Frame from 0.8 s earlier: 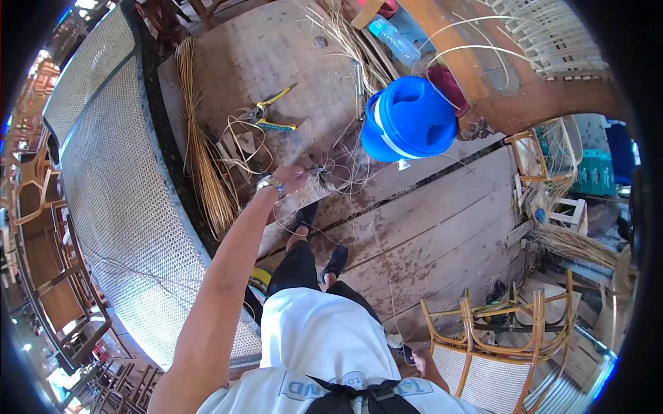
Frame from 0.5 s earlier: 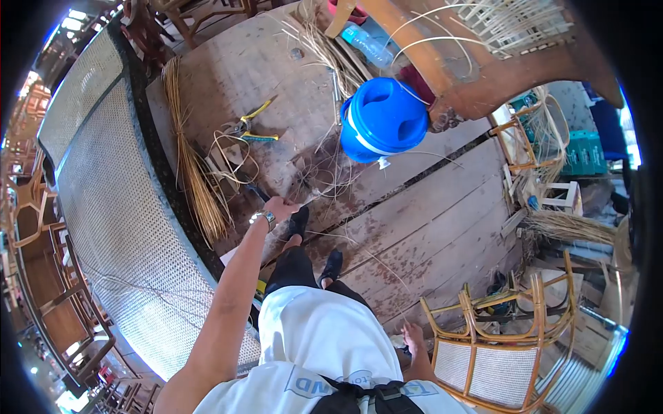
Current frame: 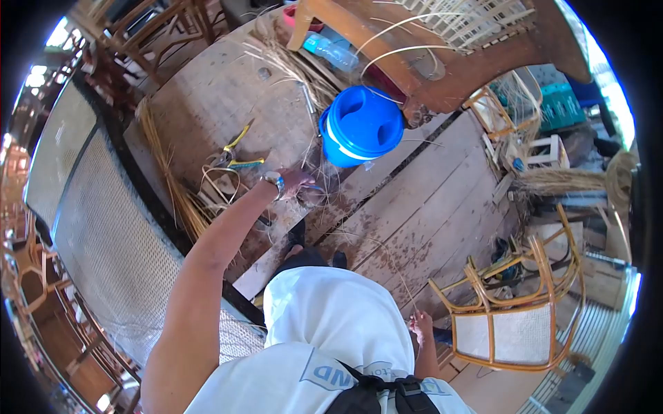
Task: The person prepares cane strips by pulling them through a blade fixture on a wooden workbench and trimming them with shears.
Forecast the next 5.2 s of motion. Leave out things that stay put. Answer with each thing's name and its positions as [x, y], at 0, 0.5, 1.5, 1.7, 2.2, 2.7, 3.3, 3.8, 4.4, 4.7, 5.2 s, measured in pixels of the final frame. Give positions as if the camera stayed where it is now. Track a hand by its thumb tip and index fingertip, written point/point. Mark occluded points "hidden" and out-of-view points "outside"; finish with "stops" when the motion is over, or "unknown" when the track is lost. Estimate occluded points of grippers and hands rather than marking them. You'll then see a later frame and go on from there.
long thin cane strip: [403, 282] [392, 279] [408, 273] [402, 277] [361, 267] [324, 253] [245, 164] [275, 178] [281, 183] [281, 183] [271, 173]
left hand: [296, 187]/[311, 179] [306, 187]/[308, 183] [376, 289]/[370, 294] [296, 289]/[288, 294] [347, 274]/[338, 278] [308, 250]/[301, 251] [187, 104]/[181, 104] [269, 175]/[265, 178] [279, 178]/[273, 178] [280, 177]/[272, 179] [273, 200]/[274, 202]
right hand: [415, 311]/[414, 316] [405, 312]/[402, 317] [444, 255]/[445, 254] [493, 258]/[492, 258] [379, 270]/[378, 268] [345, 257]/[342, 236] [314, 215]/[317, 215] [296, 198]/[299, 196] [305, 208]/[305, 204] stops

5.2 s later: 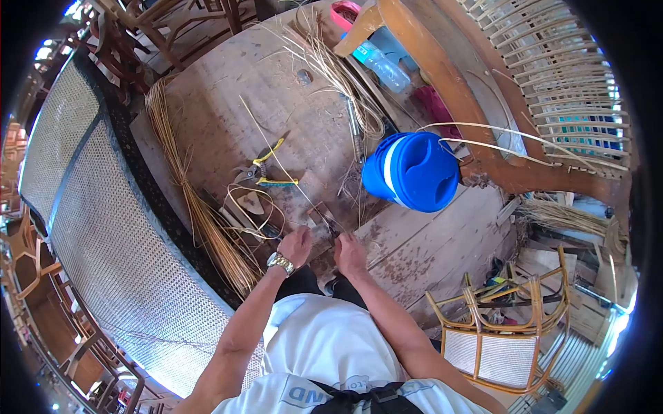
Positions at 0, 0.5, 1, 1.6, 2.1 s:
long thin cane strip: [307, 199] [309, 198] [338, 242] [339, 240] [385, 274]
right hand: [338, 241]/[340, 240] [338, 236]/[344, 242] [365, 275]/[368, 279] [345, 245]/[346, 253] [442, 324]/[445, 324]

